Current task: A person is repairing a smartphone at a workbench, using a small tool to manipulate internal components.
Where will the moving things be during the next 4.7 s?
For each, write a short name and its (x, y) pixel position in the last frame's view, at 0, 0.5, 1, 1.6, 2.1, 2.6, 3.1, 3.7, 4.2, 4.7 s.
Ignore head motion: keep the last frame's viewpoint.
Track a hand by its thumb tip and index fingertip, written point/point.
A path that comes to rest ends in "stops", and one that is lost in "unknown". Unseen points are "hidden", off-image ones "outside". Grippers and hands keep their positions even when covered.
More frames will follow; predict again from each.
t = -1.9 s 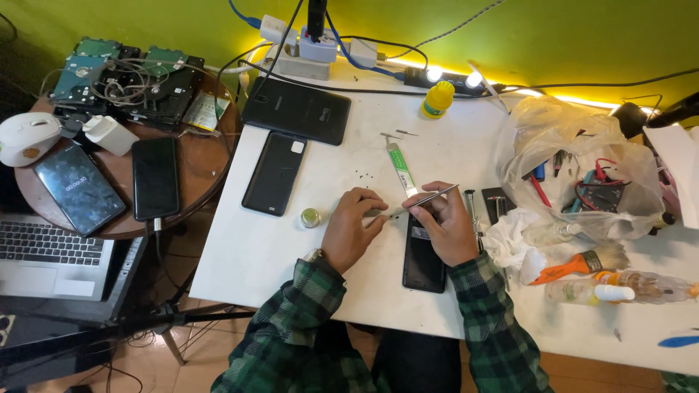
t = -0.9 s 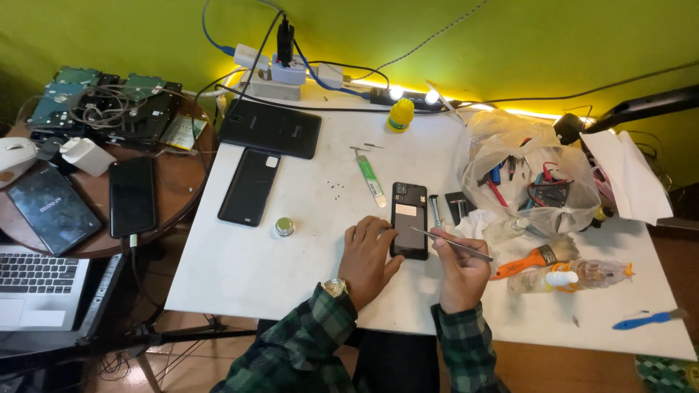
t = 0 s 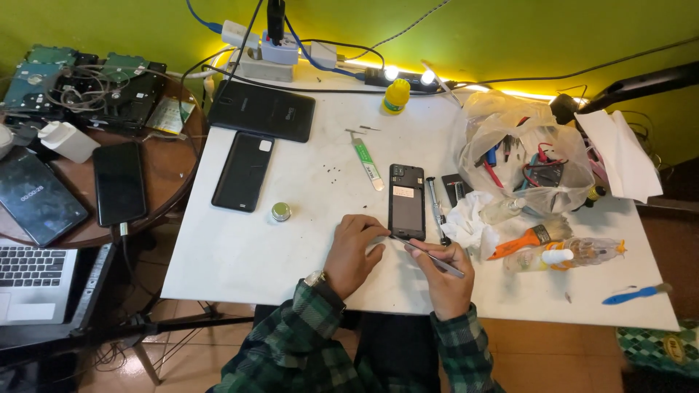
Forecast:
metal tweezers: (430, 258) (431, 256) (431, 258) (433, 259) (437, 260) (403, 224) (403, 187) stops
left hand: (381, 247)/(388, 236) (382, 247)/(390, 236) (383, 248)/(391, 238) (383, 247)/(392, 238) (384, 248)/(389, 237) (352, 211)/(351, 202) (360, 219)/(365, 214) (352, 212)/(356, 206) stops
right hand: (416, 250)/(432, 259) (417, 249)/(432, 258) (417, 250)/(432, 258) (417, 251)/(433, 257) (421, 253)/(436, 257) (392, 222)/(397, 216) (398, 194)/(445, 157) (397, 194)/(439, 157) (395, 196)/(437, 161) (393, 193)/(432, 159)

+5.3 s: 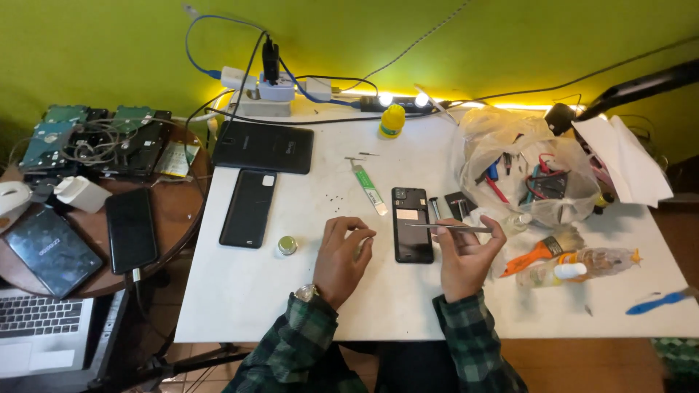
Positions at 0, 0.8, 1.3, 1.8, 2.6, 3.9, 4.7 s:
metal tweezers: (450, 227) (479, 240) (468, 257) (461, 256) (466, 239) (449, 199) (446, 198)
left hand: (371, 241)/(373, 236) (434, 252)/(436, 234) (396, 240)/(412, 234) (400, 257)/(415, 254) (399, 251)/(411, 244) (407, 256)/(414, 250) (406, 256)/(413, 249)
right hand: (442, 229)/(487, 217) (474, 242)/(516, 232) (463, 258)/(502, 245) (456, 258)/(491, 249) (459, 238)/(498, 237) (440, 198)/(471, 198) (440, 198)/(470, 199)

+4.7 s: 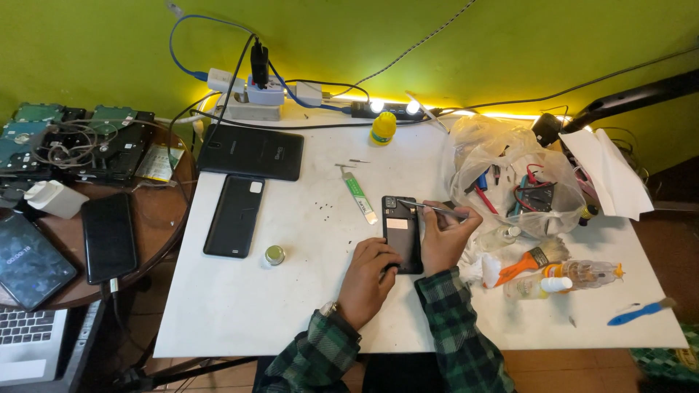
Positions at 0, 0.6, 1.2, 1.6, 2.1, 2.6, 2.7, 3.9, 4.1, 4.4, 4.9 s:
metal tweezers: (435, 209) (435, 209) (401, 232) (374, 235) (375, 233) (410, 233) (433, 249) (454, 275) stops
left hand: (394, 268)/(401, 261) (394, 268)/(402, 257) (332, 251)/(341, 244) (332, 251)/(340, 244) (334, 251)/(343, 243) (339, 250)/(348, 239) (349, 256)/(360, 246) (404, 284)/(409, 271) stops
right hand: (429, 209)/(459, 210) (430, 210)/(456, 212) (389, 237)/(429, 211) (376, 241)/(406, 210) (373, 239)/(406, 206) (405, 237)/(446, 219) (427, 250)/(467, 242) (446, 276)/(479, 274) stops

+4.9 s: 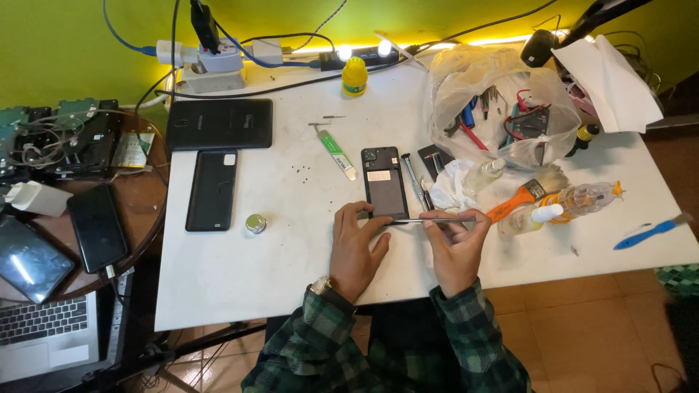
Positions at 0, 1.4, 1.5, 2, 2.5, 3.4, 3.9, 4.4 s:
metal tweezers: (434, 221) (427, 220) (410, 214) (348, 187) (345, 188) (408, 168) (404, 171) (408, 167)
left hand: (385, 234)/(388, 222) (323, 211)/(331, 202) (306, 208)/(317, 197) (292, 205)/(303, 197) (291, 206)/(303, 196) (299, 204)/(310, 197) (366, 184)/(361, 173) (362, 181)/(360, 176)
right hand: (426, 221)/(460, 214) (424, 222)/(461, 210) (404, 218)/(444, 195) (349, 192)/(370, 149) (346, 193)/(366, 152) (405, 170)/(445, 148) (404, 173)/(444, 149) (405, 171)/(449, 144)

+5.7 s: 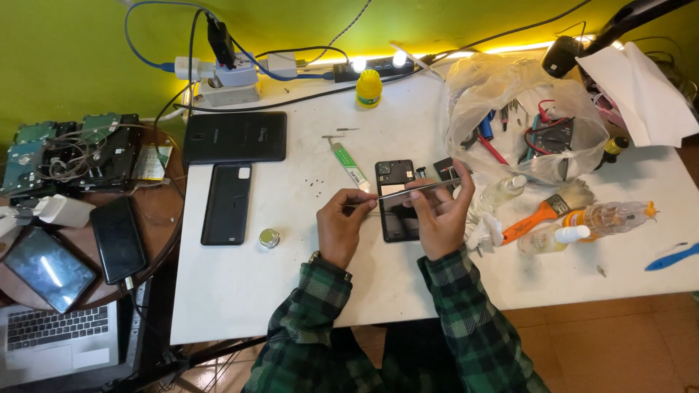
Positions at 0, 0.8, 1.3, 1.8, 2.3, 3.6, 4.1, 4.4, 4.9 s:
metal tweezers: (419, 189) (416, 190) (422, 197) (417, 202) (419, 202) (424, 202) (344, 182) (331, 184) (330, 184)
left hand: (377, 202)/(371, 197) (377, 204)/(373, 199) (357, 203)/(356, 193) (365, 218)/(376, 212) (366, 220)/(377, 213) (357, 214)/(370, 209) (289, 208)/(300, 199) (284, 209)/(294, 199) (284, 208)/(294, 199)
right hand: (417, 194)/(462, 162) (414, 194)/(457, 163) (417, 201)/(456, 179) (415, 206)/(448, 182) (414, 205)/(446, 182) (417, 207)/(462, 178) (344, 186)/(370, 142) (332, 189)/(354, 147) (329, 190)/(353, 149)

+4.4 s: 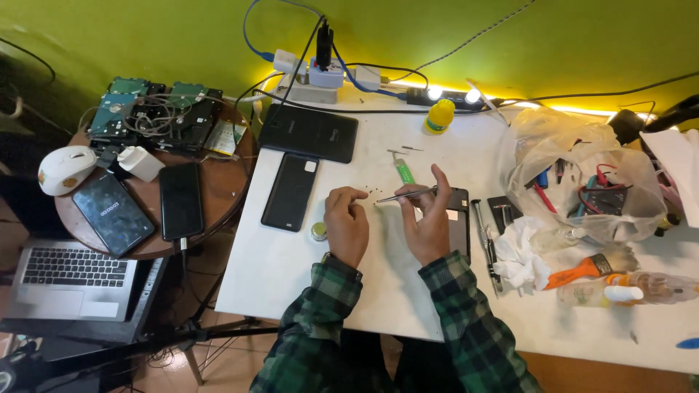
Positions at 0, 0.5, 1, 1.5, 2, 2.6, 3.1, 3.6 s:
metal tweezers: (406, 194) (405, 194) (403, 195) (440, 201) (478, 251) (480, 251) (483, 252) (496, 256)
left hand: (352, 207)/(365, 200) (353, 207)/(366, 201) (352, 206)/(366, 200) (361, 206)/(375, 201) (420, 255)/(425, 252) (422, 257)/(429, 252) (422, 257)/(431, 253) (423, 261)/(438, 250)
right hand: (404, 199)/(438, 166) (402, 200)/(437, 167) (400, 200)/(434, 167) (436, 203)/(474, 184) (472, 250)/(506, 245) (473, 253)/(506, 245) (476, 254)/(510, 244) (488, 257)/(540, 239)

